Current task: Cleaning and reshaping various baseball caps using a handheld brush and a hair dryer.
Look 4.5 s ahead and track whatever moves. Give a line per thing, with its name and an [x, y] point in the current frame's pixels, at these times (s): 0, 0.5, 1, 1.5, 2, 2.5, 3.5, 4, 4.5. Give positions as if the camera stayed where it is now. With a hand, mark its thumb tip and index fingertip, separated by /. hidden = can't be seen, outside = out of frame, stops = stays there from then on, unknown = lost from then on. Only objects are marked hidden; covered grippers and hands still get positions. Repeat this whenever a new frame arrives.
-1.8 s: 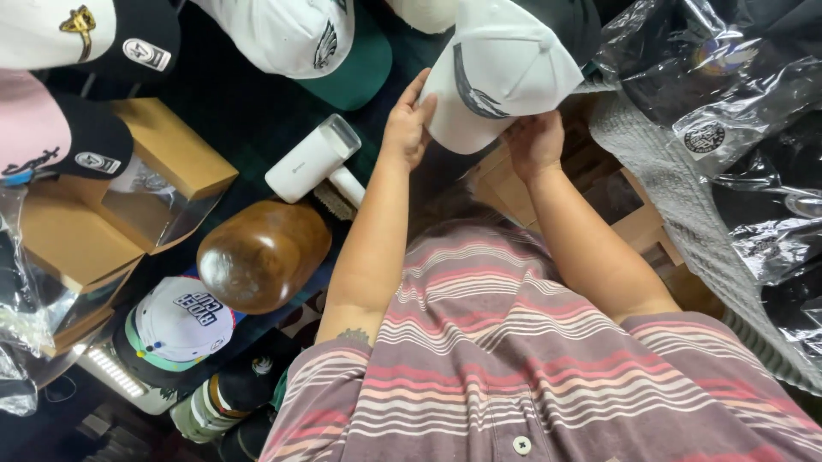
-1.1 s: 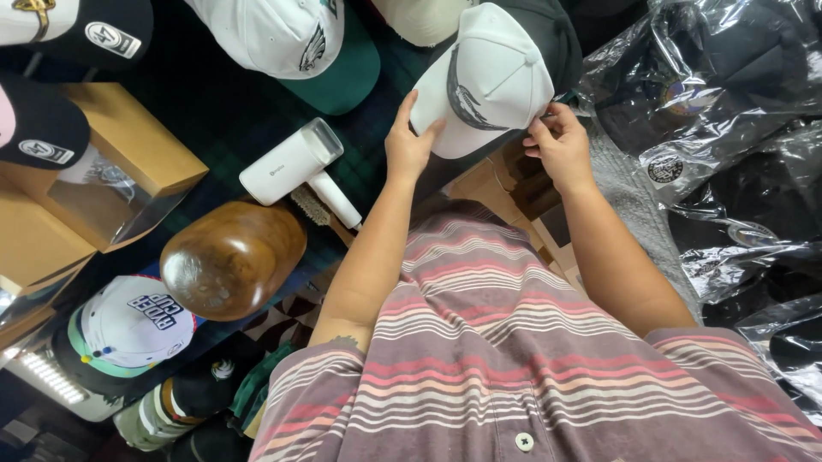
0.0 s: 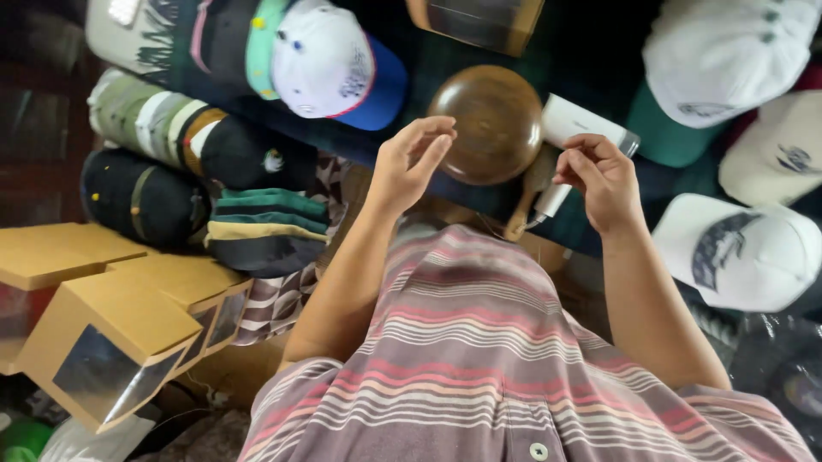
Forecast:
white cap with blue brim: [331, 64] [331, 64] [341, 68] [347, 98] [487, 111] [502, 133] [485, 145] [476, 130] [482, 135]
left hand: [448, 138]/[454, 125] [342, 123]/[337, 119] [353, 130]/[358, 129] [341, 107]/[368, 111] [436, 105]/[443, 100] [455, 66]/[463, 67] [516, 64]/[509, 83] [413, 98]/[426, 87] [444, 80]/[455, 74]
right hand: [571, 153]/[565, 145] [388, 102]/[406, 81] [401, 93]/[422, 93] [426, 92]/[430, 85] [549, 126]/[558, 120] [548, 191]/[548, 192] [460, 216]/[460, 217] [520, 181]/[547, 171] [511, 160]/[542, 146]

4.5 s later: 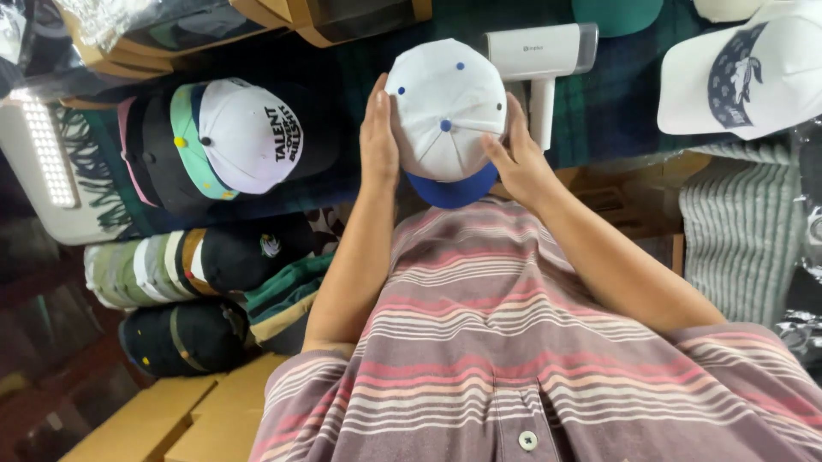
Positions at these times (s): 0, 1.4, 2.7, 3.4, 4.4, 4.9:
white cap with blue brim: [447, 119] [448, 120] [445, 113] [461, 110] [449, 112] [478, 102]
wooden hand brush: hidden [578, 111] [519, 122] [530, 146] [431, 94] [371, 59]
left hand: [381, 93]/[386, 76] [391, 158]/[364, 130] [412, 137]/[377, 92] [451, 93]/[435, 54] [448, 164]/[377, 123] [429, 187]/[411, 160]
right hand: [489, 129]/[509, 94] [581, 154]/[580, 117] [525, 153]/[524, 125] [539, 179]/[538, 151] [489, 93]/[443, 93] [393, 59]/[399, 55]

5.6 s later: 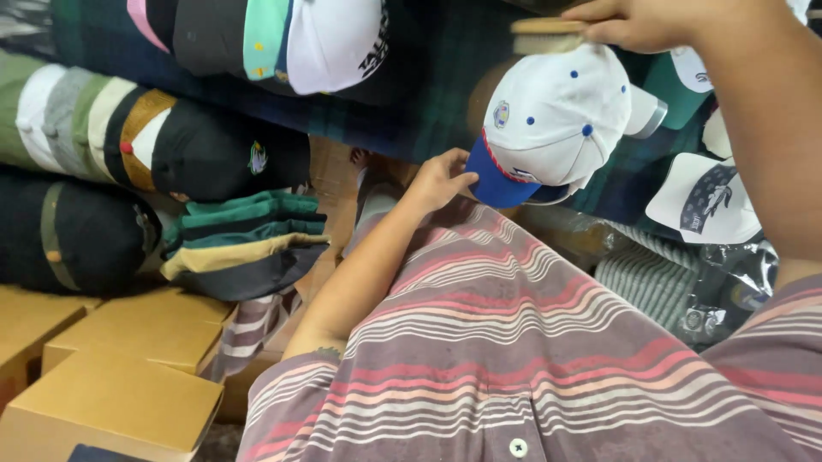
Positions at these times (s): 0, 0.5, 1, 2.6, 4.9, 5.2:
white cap with blue brim: [552, 122] [547, 117] [567, 116] [552, 164] [540, 140] [538, 145]
wooden hand brush: [555, 32] [632, 52] [626, 112] [509, 209] [475, 135] [517, 204]
left hand: [475, 174]/[475, 163] [477, 172]/[474, 161] [523, 94]/[514, 69] [588, 103]/[593, 74] [585, 130]/[547, 67] [587, 131]/[562, 74]
right hand: [586, 37]/[565, 21] [649, 94]/[645, 61] [620, 162]/[643, 135] [488, 239]/[516, 223] [477, 177]/[465, 123] [521, 234]/[521, 238]

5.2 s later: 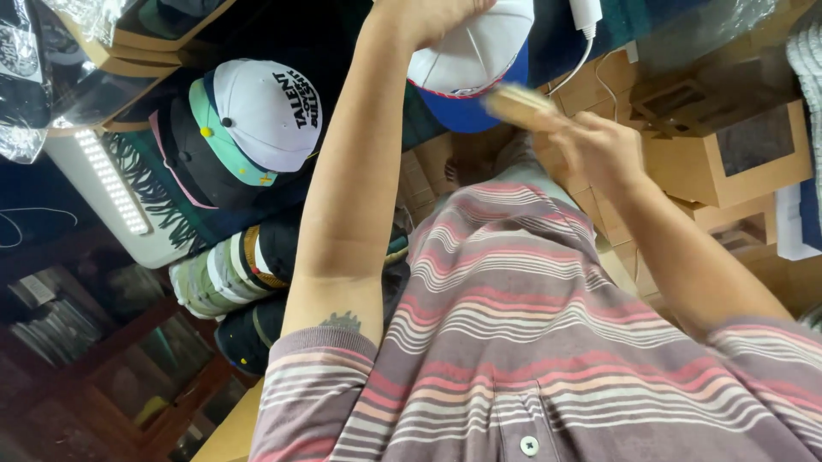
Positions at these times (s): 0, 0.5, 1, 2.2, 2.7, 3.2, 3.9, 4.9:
wooden hand brush: [527, 110] [503, 56] [508, 108] [542, 53] [550, 84] [443, 78] [437, 81] [519, 141]
left hand: [493, 0]/outside [422, 17]/[435, 25] outside/[439, 11] unknown
right hand: [556, 134]/[557, 139] [508, 101]/[517, 74] [495, 160]/[520, 116] [515, 110]/[549, 65] [545, 126]/[566, 84] [487, 101]/[469, 93] [475, 113]/[434, 109] [520, 177]/[553, 131]

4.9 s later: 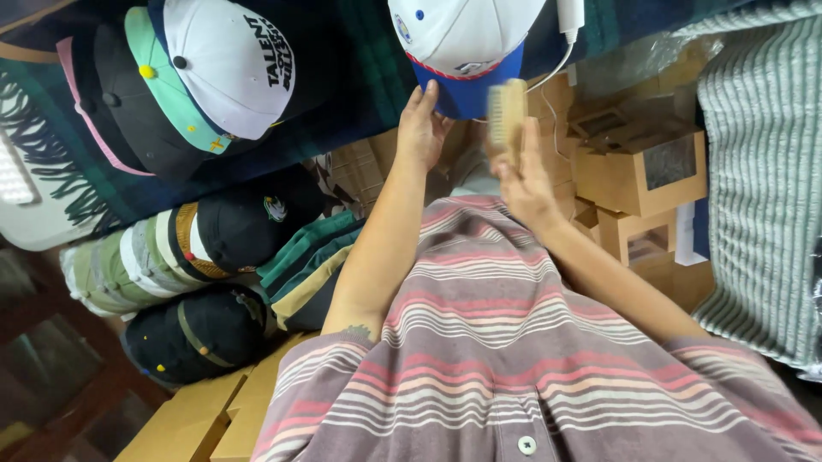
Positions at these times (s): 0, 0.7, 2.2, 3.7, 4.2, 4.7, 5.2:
white cap with blue brim: [465, 38] [462, 34] outside outside outside outside outside
wooden hand brush: [509, 122] outside hidden outside outside outside outside
left hand: [430, 83]/[432, 85] [432, 84]/[437, 73] [429, 88]/[435, 88] [432, 91]/[432, 98] [429, 95]/[430, 98] [378, 34]/[363, 26] outside
right hand: [507, 158]/[541, 116] [542, 28]/outside unknown

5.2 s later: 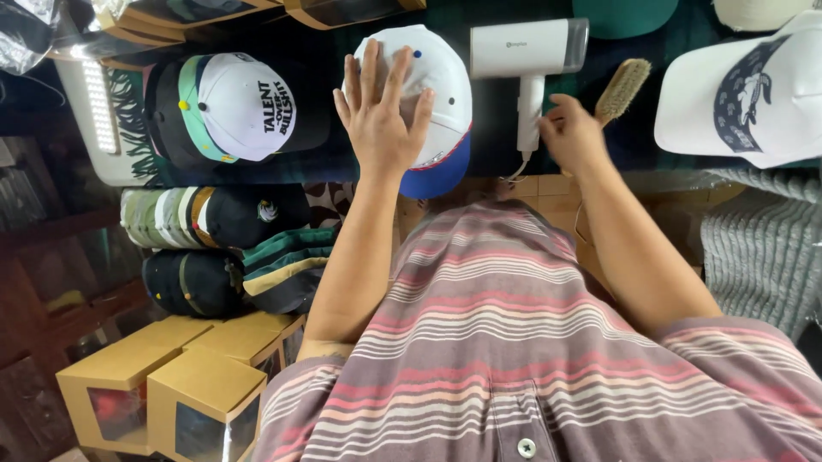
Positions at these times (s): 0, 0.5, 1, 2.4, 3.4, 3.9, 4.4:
white handheld dryer: [528, 49] [558, 36] [440, 42] outside [413, 3] outside [495, 61]
left hand: [431, 93]/[407, 52] [391, 98]/[379, 62] [382, 99]/[372, 66] [380, 102]/[353, 64] [376, 102]/[356, 67] stops
right hand: [541, 120]/[553, 108] [551, 110]/[567, 78] [480, 108]/[479, 36] [480, 22]/outside [486, 59]/outside [529, 52]/[534, 19] [506, 142]/[517, 94]

